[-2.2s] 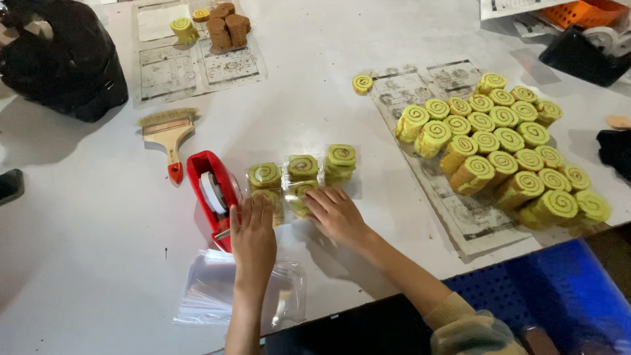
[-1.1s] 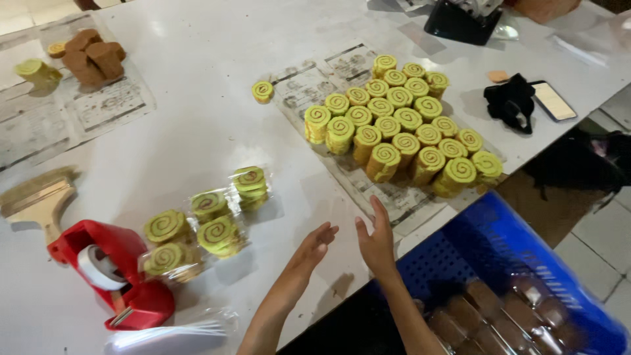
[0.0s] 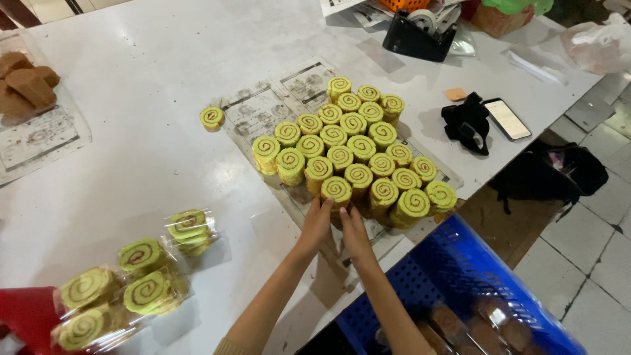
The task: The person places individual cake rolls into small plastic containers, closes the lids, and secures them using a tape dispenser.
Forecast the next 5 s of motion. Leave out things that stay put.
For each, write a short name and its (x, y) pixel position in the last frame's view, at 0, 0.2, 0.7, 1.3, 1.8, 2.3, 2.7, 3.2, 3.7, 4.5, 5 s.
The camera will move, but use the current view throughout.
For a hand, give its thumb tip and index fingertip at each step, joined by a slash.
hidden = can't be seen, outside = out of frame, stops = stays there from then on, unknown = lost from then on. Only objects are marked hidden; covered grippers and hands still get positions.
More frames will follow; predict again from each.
stack of green swirl cake slices: (336, 194) (333, 199) (262, 213) (267, 216) stops
stack of green swirl cake slices: (318, 175) (318, 175) (318, 175) (318, 175) (320, 176) (321, 178) (322, 192) (294, 240) (284, 251) stops
left hand: (333, 191)/(320, 191) (328, 202)/(320, 196) (250, 218)/(253, 208) (268, 209)/(259, 192) (308, 170)/(304, 173) (311, 176)/(306, 175) (315, 200)/(306, 189) (275, 263)/(277, 243) (272, 275)/(274, 254) (267, 263)/(266, 232) (271, 265)/(264, 237)
right hand: (338, 197)/(351, 201) (338, 207)/(349, 203) (278, 215)/(273, 211) (318, 203)/(321, 194) (326, 185)/(336, 185) (331, 188)/(336, 183) (343, 202)/(338, 190) (316, 260)/(307, 238) (305, 263)/(300, 246) (287, 310)/(285, 287) (290, 304)/(288, 286)

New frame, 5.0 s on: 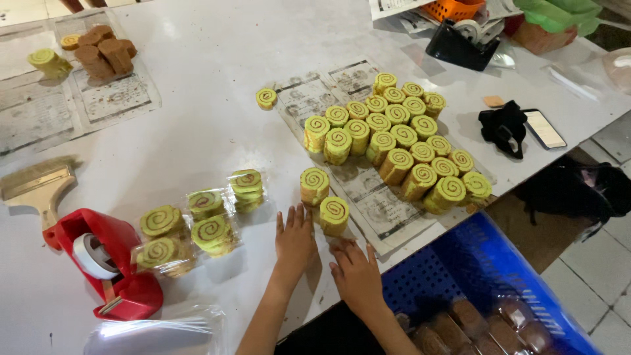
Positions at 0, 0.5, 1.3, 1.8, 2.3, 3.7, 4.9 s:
green swirl cake slice: hidden hidden hidden hidden hidden (329, 210) (272, 282)
clear plastic wrapper: hidden hidden outside outside (206, 288) (278, 306) (270, 294)
left hand: (311, 234)/(307, 209) (302, 225)/(303, 206) outside outside/(97, 354) outside/(127, 353) (276, 320)/(274, 318) (273, 302)/(266, 293)
right hand: (332, 264)/(331, 249) (335, 259)/(332, 250) (186, 330)/(186, 322) (169, 331)/(172, 327) (239, 295)/(239, 289) (322, 224)/(332, 192) (291, 284)/(290, 283)

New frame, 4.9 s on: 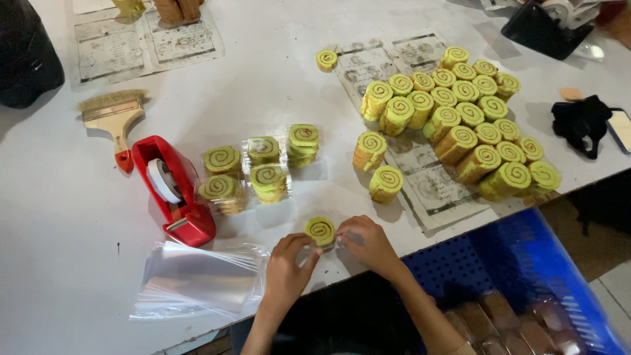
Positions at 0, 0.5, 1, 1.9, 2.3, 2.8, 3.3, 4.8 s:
green swirl cake slice: (319, 232) (319, 227) (324, 226) (329, 227) (328, 225) (326, 222) (329, 223) (301, 228)
clear plastic wrapper: (321, 240) (318, 231) (323, 227) (328, 225) (329, 224) (327, 221) (329, 224) (296, 231)
left hand: (320, 250)/(313, 241) (306, 231)/(306, 227) (309, 230)/(311, 229) (314, 202)/(319, 192) (316, 209)/(321, 207) (318, 230)/(321, 227) (320, 235)/(326, 231) (307, 253)/(297, 230)
right hand: (338, 237)/(336, 236) (323, 245)/(321, 233) (321, 250)/(321, 229) (322, 253)/(323, 231) (326, 252)/(325, 231) (326, 247)/(326, 223) (338, 245)/(341, 222) (173, 219)/(178, 213)

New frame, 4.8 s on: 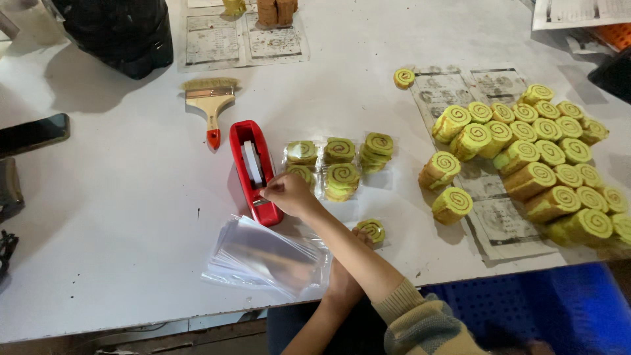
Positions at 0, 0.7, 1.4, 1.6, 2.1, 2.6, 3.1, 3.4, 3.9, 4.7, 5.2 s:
green swirl cake slice: (370, 232) (369, 232) (369, 232) (370, 231) (370, 231) (371, 233) (370, 231) (373, 231) (373, 231) (378, 231) (380, 242)
clear plastic wrapper: (371, 233) (370, 233) (370, 233) (371, 232) (371, 232) (372, 234) (371, 232) (374, 233) (374, 232) (377, 231) (380, 242)
left hand: (372, 257)/(366, 233) (375, 264)/(369, 236) (373, 263)/(368, 236) (369, 262)/(368, 236) (371, 261)/(368, 235) (370, 257)/(371, 241) (369, 253)/(372, 240) (370, 251)/(372, 240) (371, 242)/(374, 237) (376, 244)/(376, 237) (376, 247)/(381, 235)
right hand: (261, 198)/(263, 194) (266, 210)/(272, 190) (267, 210)/(271, 212) (267, 211)/(267, 197) (270, 214)/(274, 220) (381, 226)/(378, 228) (377, 240)/(378, 243) (383, 244)/(388, 255) (384, 250)/(384, 247) (381, 243)/(381, 245) (389, 246)/(388, 241)

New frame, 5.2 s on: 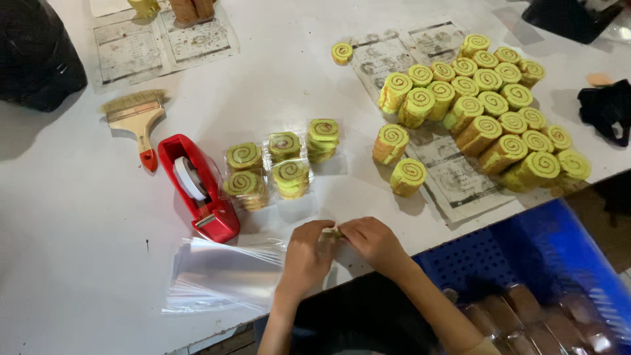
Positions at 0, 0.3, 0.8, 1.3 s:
green swirl cake slice: (332, 233) (337, 230) (323, 172) (320, 175)
clear plastic wrapper: (332, 233) (337, 230) (323, 173) (321, 175)
left hand: (330, 238)/(333, 225) (327, 240)/(332, 223) (277, 254)/(274, 236) (197, 276)/(196, 265)
right hand: (344, 234)/(341, 229) (346, 237)/(342, 224) (336, 178)/(331, 175) (259, 247)/(258, 237)

